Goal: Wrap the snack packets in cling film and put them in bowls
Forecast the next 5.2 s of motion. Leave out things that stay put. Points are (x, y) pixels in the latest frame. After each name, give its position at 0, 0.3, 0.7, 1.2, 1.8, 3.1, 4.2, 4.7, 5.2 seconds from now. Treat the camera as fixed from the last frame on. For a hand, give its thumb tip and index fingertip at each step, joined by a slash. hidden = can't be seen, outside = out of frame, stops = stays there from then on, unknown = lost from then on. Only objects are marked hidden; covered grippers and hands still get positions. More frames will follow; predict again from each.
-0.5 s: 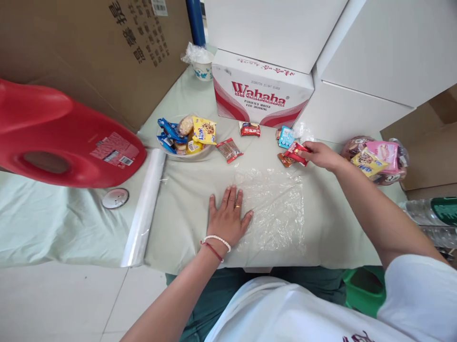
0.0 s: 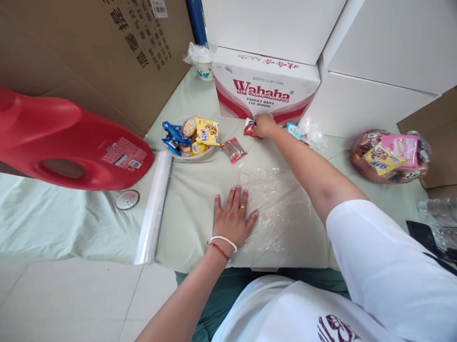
red and white snack packet: (263, 132) (269, 136) (267, 204) (269, 198) (273, 206) (276, 203) (271, 204) (267, 204) (278, 204)
sheet of cling film: (268, 209) (268, 209) (268, 209) (268, 209) (274, 213) (275, 195) (263, 202) (270, 203) (289, 204)
left hand: (255, 212)/(246, 191) (255, 211)/(247, 190) (255, 211)/(246, 190) (255, 210)/(244, 189) (244, 210)/(241, 191) (261, 221)/(275, 208) (265, 216)/(273, 206) (233, 190)/(234, 195) (283, 210)/(286, 206)

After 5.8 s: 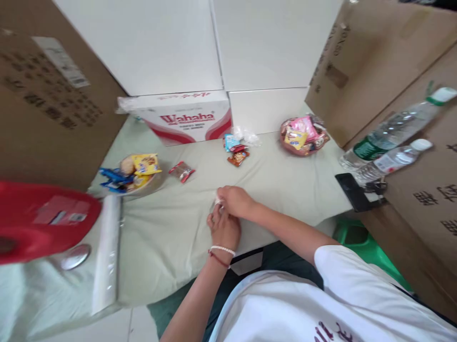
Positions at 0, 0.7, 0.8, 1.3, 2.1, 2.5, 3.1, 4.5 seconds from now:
red and white snack packet: (220, 203) (218, 194) (220, 192) (314, 104) (299, 116) hidden hidden hidden
sheet of cling film: (219, 203) (217, 193) (221, 191) (314, 103) (298, 115) hidden hidden hidden
pink bowl full of snacks: (303, 136) (303, 136) (303, 136) (303, 136) (303, 136) (303, 136) (307, 137) (314, 102)
left hand: (233, 214)/(234, 203) (207, 239)/(210, 231) (209, 239)/(213, 231) (210, 238)/(212, 221) unknown
right hand: (224, 200)/(222, 200) (216, 207)/(216, 200) (226, 200)/(221, 197) (319, 95)/(317, 94) (293, 108)/(301, 115) (294, 104)/(297, 110) (307, 154)/(311, 155) (308, 119)/(311, 116)

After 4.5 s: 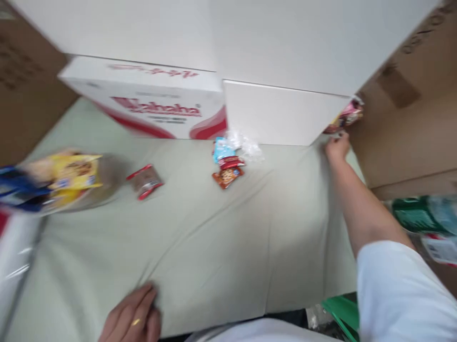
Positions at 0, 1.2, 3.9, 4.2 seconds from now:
clear plastic bowl: (75, 185) (149, 185) (320, 173) (320, 173)
bunch of yellow and blue snack packets: (54, 181) (125, 181) (175, 183) (175, 183)
crumpled sheet of cling film: hidden hidden (230, 242) (209, 267)
right hand: (329, 139)/(335, 134) (312, 232)/(310, 217) (235, 251)/(241, 234) (220, 270)/(226, 254)

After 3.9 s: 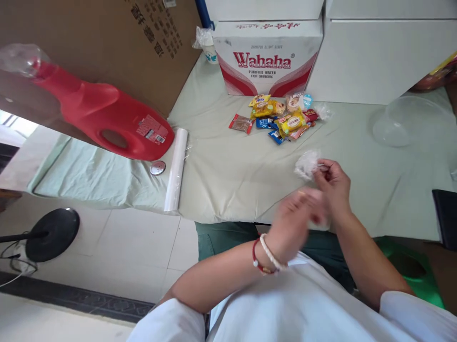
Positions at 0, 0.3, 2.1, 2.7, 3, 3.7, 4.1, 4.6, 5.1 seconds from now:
crumpled sheet of cling film: (308, 165) (296, 177) (300, 187) (302, 188) (287, 180) (295, 183) (300, 193) (293, 182) (298, 180)
right hand: (315, 169)/(318, 161) (300, 181)/(302, 175) (321, 193)/(319, 195) (297, 184)/(301, 175) (302, 169)/(302, 173) (314, 172)/(310, 176) (298, 163)/(305, 152) (307, 189)/(300, 182) (326, 188)/(327, 187)

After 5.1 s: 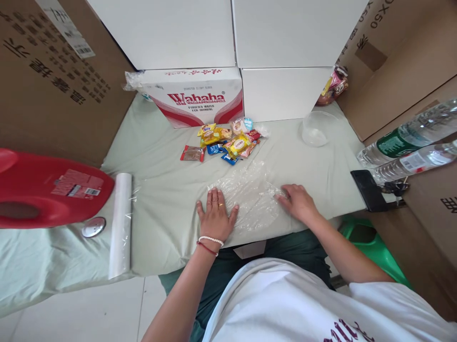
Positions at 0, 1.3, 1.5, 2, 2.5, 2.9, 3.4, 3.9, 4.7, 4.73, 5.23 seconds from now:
yellow cake packet: (238, 145) (239, 147) (249, 139) (250, 198) (247, 207) (250, 204) (250, 204) (250, 204) (247, 200) stops
crumpled sheet of cling film: (251, 197) (251, 206) (251, 206) (251, 206) (251, 206) (251, 206) (251, 206) (250, 196) (248, 201) (248, 202) (253, 200)
left hand: (235, 205)/(221, 190) (245, 221)/(231, 193) (247, 222)/(231, 193) (246, 221)/(226, 192) (246, 221)/(225, 192) (225, 226)/(228, 206) (236, 238)/(231, 221) (210, 213)/(199, 207) (222, 216)/(230, 211) (217, 215)/(224, 208) (242, 203)/(242, 201)
right hand: (282, 194)/(283, 192) (244, 149)/(237, 137) (250, 150)/(250, 141) (253, 208)/(256, 203) (255, 214)/(255, 212) (285, 235)/(282, 221) (281, 208)/(277, 210) (255, 175)/(252, 168) (249, 213)/(235, 211) (250, 214)/(235, 212) (252, 222)/(240, 219)

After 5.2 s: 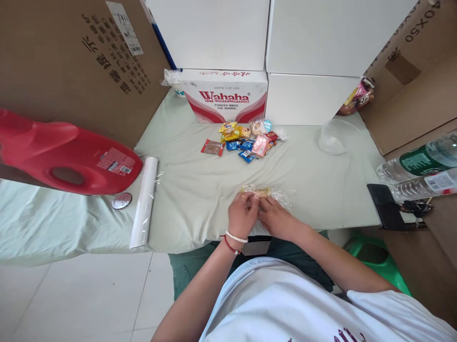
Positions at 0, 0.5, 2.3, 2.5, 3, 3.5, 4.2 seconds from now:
yellow cake packet: (258, 195) (260, 196) (326, 138) stops
crumpled sheet of cling film: (266, 197) (266, 196) (326, 138) stops
crumpled wad of cling film: (281, 133) (281, 133) (281, 133) (281, 133) (262, 188) (258, 206) (252, 213)
left hand: (254, 198)/(254, 197) (259, 212)/(263, 196) (227, 213)/(231, 210) (227, 214)/(232, 210) (247, 204)/(240, 193) (237, 201)/(233, 204) (235, 202)/(229, 200)
right hand: (261, 219)/(249, 214) (282, 195)/(283, 194) (328, 121)/(328, 125) (297, 126)/(297, 127) (276, 190)/(267, 190) (285, 202)/(275, 199) (261, 204)/(261, 206)

